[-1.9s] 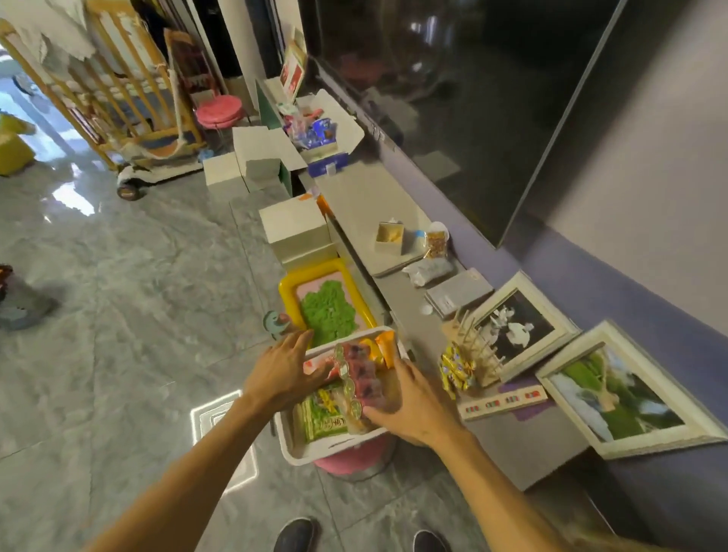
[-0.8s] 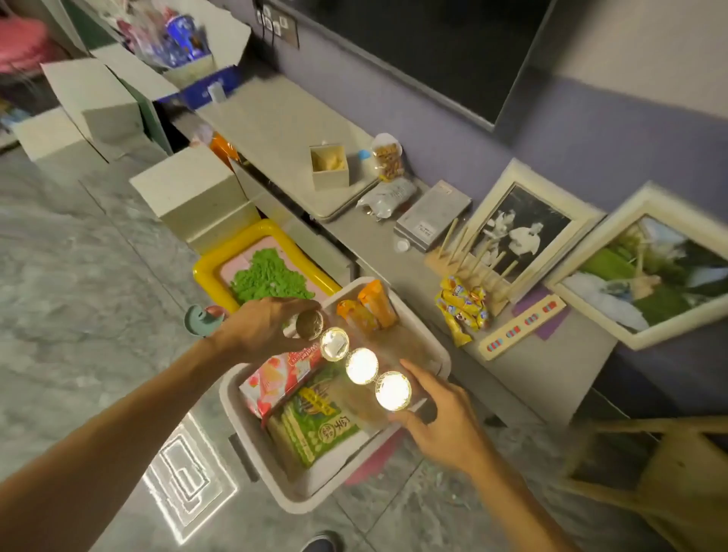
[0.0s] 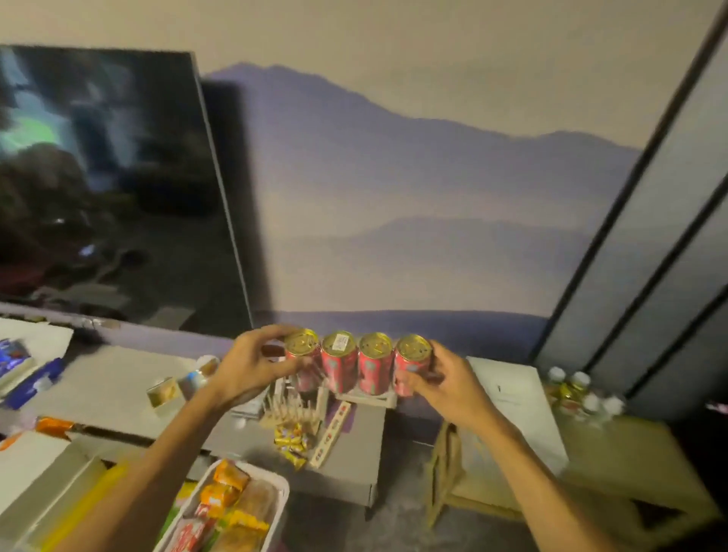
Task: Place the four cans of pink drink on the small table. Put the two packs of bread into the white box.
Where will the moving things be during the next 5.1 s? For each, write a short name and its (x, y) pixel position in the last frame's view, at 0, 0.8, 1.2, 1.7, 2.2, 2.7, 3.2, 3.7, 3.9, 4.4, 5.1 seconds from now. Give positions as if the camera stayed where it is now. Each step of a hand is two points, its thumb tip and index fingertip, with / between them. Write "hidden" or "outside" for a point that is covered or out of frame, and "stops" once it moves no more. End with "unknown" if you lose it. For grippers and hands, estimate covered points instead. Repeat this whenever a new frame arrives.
four-pack of pink cans: (357, 361) outside (706, 420) (631, 420) (593, 442) (603, 442) stops
left hand: (308, 361)/(305, 336) (687, 418)/(670, 390) (658, 407)/(642, 380) (596, 418)/(598, 395) (563, 443)/(549, 423) (626, 410)/(591, 383) (716, 283)/(643, 247) (615, 318)/(534, 280) (549, 375)/(432, 351) (302, 496)/(182, 504) (234, 497)/(196, 519)
right hand: (400, 375)/(405, 344) outside outside (659, 436)/(656, 423) (622, 463)/(621, 446) (663, 423)/(668, 401) outside (648, 299)/(622, 250) (566, 339)/(529, 278) (352, 447)/(325, 375) (266, 482)/(259, 452)

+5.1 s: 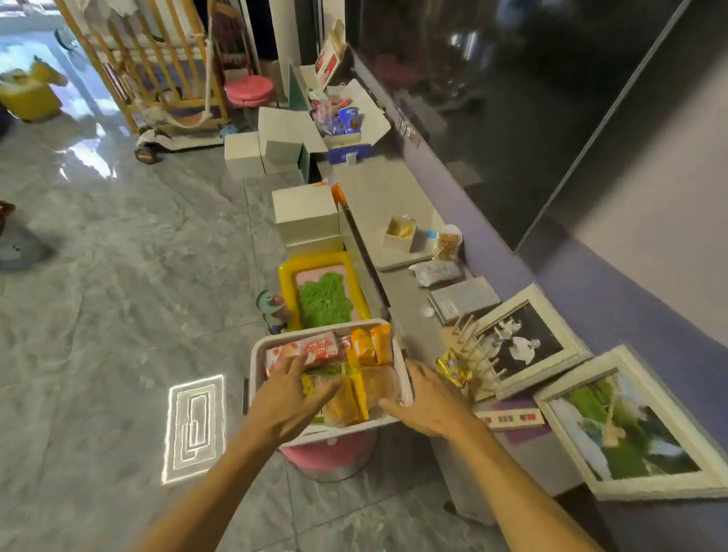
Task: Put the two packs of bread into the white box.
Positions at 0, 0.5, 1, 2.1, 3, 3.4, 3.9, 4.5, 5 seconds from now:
bread in clear and yellow wrapper: (340, 402) (339, 397) (327, 386) outside outside outside outside outside outside
bread in clear and yellow wrapper: (377, 387) (370, 391) (366, 381) hidden outside outside outside outside outside
left hand: (341, 375)/(312, 351) (346, 396)/(327, 388) (330, 391)/(317, 377) outside outside outside outside unknown
right hand: (378, 397)/(402, 360) (373, 410)/(375, 363) (362, 400)/(372, 369) unknown

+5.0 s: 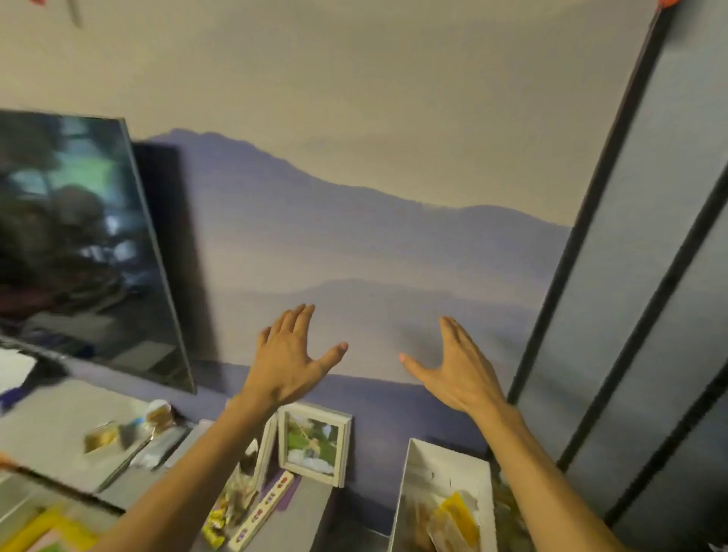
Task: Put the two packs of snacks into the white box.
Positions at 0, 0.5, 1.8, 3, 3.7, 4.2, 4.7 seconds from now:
red and white wafer pack: outside outside outside outside outside (304, 381) (442, 414)
green sunflower seed bag: outside outside outside outside (118, 361) (389, 408) (515, 457)
left hand: (343, 339)/(312, 302) (4, 518)/outside outside outside outside (292, 407)/(273, 374) (443, 438)/(410, 406)
right hand: (405, 353)/(447, 311) (141, 470)/(193, 379) outside (67, 546)/(74, 525) (141, 359)/(157, 343) (403, 417)/(421, 401) (532, 469)/(545, 458)

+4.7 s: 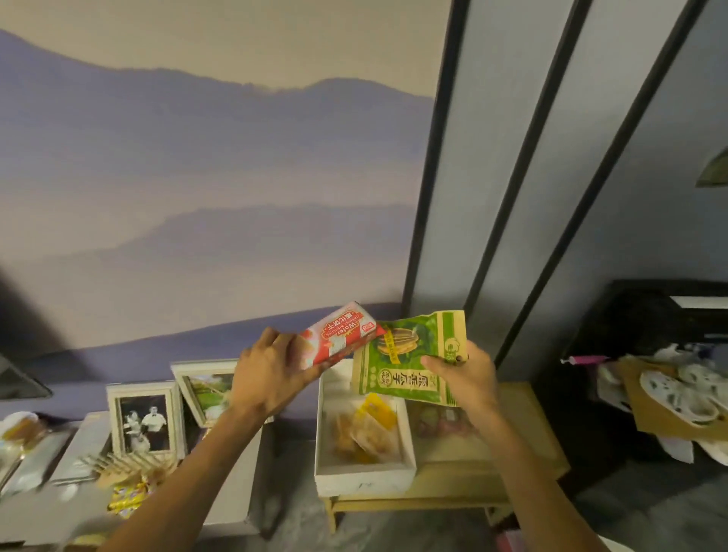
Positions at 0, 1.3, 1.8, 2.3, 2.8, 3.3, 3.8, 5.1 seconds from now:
red and white wafer pack: (333, 337) (350, 397) (340, 421) stops
green sunflower seed bag: (409, 356) (385, 407) (374, 421) stops
left hand: (334, 363)/(301, 338) (364, 415)/(329, 412) (346, 371)/(321, 344) (285, 280)/(264, 250) (34, 426)/outside outside outside outside
right hand: (426, 362)/(437, 348) (375, 419)/(393, 428) (388, 365)/(426, 348) (367, 279)/(425, 242) (156, 374)/(213, 285) outside outside outside

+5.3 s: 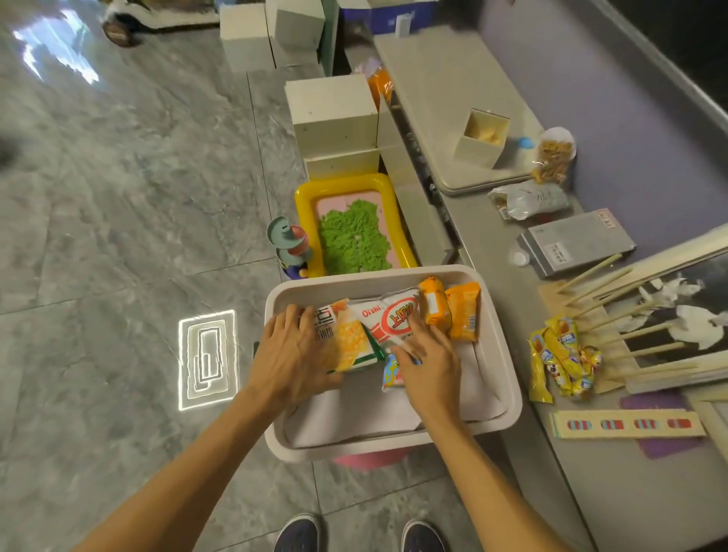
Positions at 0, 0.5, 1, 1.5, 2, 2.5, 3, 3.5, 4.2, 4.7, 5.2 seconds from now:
green and yellow cracker packet: (345, 337) (388, 72) hidden hidden hidden hidden hidden hidden hidden hidden hidden
white and red Oishi snack bag: (392, 331) (630, 102) hidden hidden hidden hidden hidden hidden hidden hidden hidden
left hand: (349, 377)/(315, 313) (457, 195)/(301, 29) unknown
right hand: (391, 347)/(409, 314) (619, 172)/(672, 74) unknown

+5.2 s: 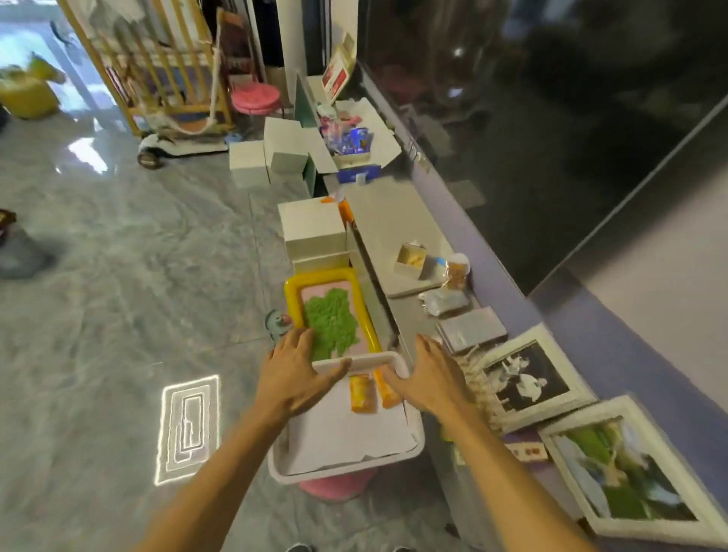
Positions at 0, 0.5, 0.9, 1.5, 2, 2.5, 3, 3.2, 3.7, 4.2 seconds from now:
small orange snack packet: (361, 393) (360, 387) (352, 382) (343, 238) (445, 79) outside hidden hidden outside outside
small orange snack packet: (387, 388) (383, 381) (381, 380) (429, 236) (580, 83) outside hidden hidden outside outside
left hand: (351, 357)/(316, 328) (375, 393)/(350, 383) (361, 392)/(348, 382) (356, 258)/(337, 258) (452, 123)/(415, 146) outside unknown
right hand: (383, 362)/(418, 330) (379, 401)/(396, 372) (380, 389)/(391, 370) (417, 248)/(435, 243) (540, 126)/(564, 139) outside unknown

